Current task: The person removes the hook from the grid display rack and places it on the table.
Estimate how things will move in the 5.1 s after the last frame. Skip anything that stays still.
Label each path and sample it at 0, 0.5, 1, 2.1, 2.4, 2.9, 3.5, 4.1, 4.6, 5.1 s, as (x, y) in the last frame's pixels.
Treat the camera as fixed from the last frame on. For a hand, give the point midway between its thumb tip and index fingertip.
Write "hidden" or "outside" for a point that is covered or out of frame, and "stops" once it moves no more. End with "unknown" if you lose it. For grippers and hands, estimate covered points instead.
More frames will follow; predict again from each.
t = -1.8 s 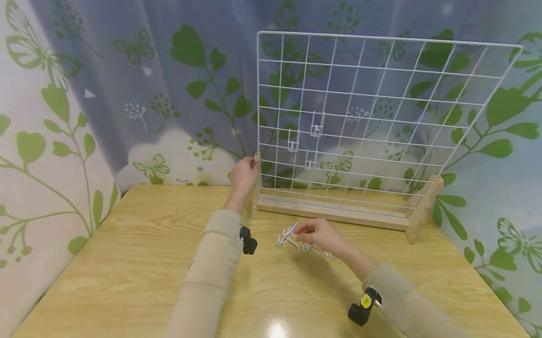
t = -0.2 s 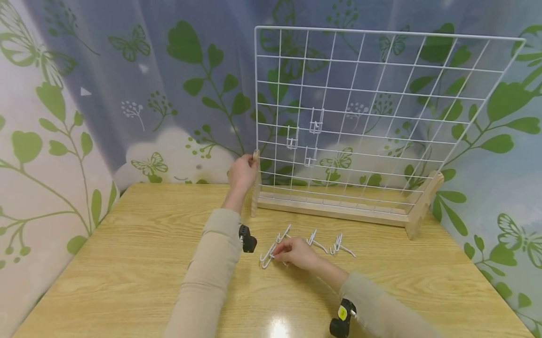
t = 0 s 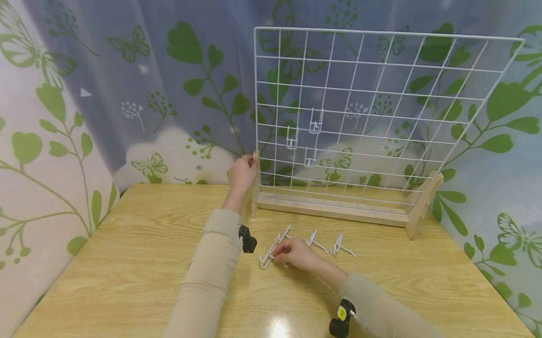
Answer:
right hand: (273, 253) (275, 254) (278, 246) (305, 188) (311, 172) (313, 157) (306, 159) (305, 160) (306, 158) (304, 164)

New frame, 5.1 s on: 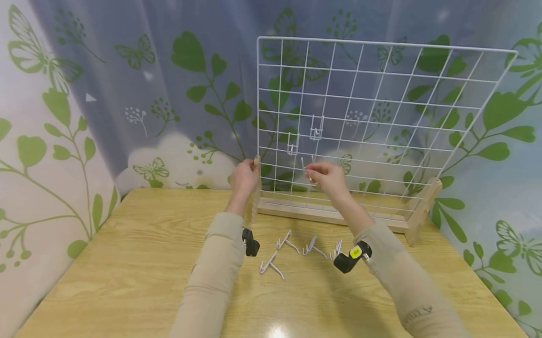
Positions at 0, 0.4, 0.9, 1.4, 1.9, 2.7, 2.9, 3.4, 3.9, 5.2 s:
white metal display hook: (307, 169) (305, 181) (302, 201) (301, 224) (298, 244) (296, 260) (297, 261) (295, 265) stops
right hand: (305, 169) (306, 183) (306, 204) (305, 226) (303, 245) (301, 257) (300, 258) (300, 262) (300, 264) (309, 220)

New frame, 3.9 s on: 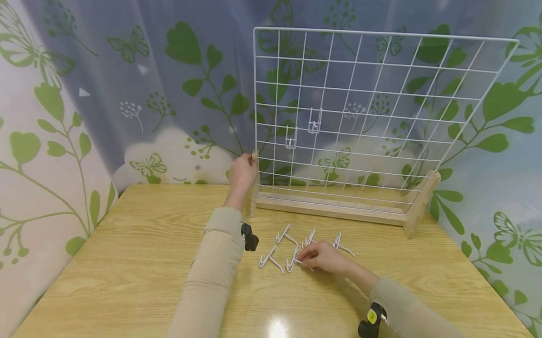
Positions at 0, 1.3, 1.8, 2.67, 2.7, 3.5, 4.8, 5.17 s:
white metal display hook: (314, 124) (314, 124) (314, 124) (314, 124) (314, 124) (314, 126) (324, 136) (321, 160)
right hand: (299, 258) (307, 214) (317, 177) (320, 128) (319, 128) (310, 124) (320, 140) (320, 166)

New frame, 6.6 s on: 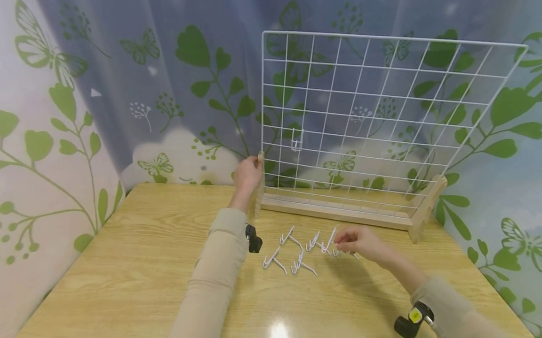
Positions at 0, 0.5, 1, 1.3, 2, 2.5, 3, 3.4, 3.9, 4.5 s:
white metal display hook: (329, 242) (329, 263) (330, 269) stops
right hand: (333, 241) (333, 259) (333, 265) (332, 265) (331, 265) (334, 245) (335, 212) (333, 191) (321, 170) (312, 152)

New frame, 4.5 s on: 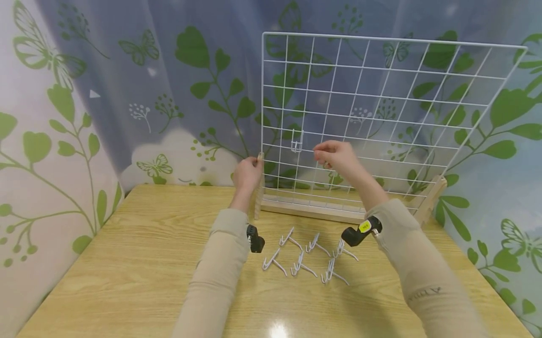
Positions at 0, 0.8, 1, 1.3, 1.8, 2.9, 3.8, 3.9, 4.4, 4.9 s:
white metal display hook: (296, 144) (296, 143) (296, 143) (296, 143) (302, 139) (327, 162) (357, 214) (359, 220) (362, 247) (362, 267)
right hand: (312, 153) (297, 142) (294, 142) (292, 143) (300, 138) (327, 167) (358, 213) (361, 220) (364, 243) (363, 262)

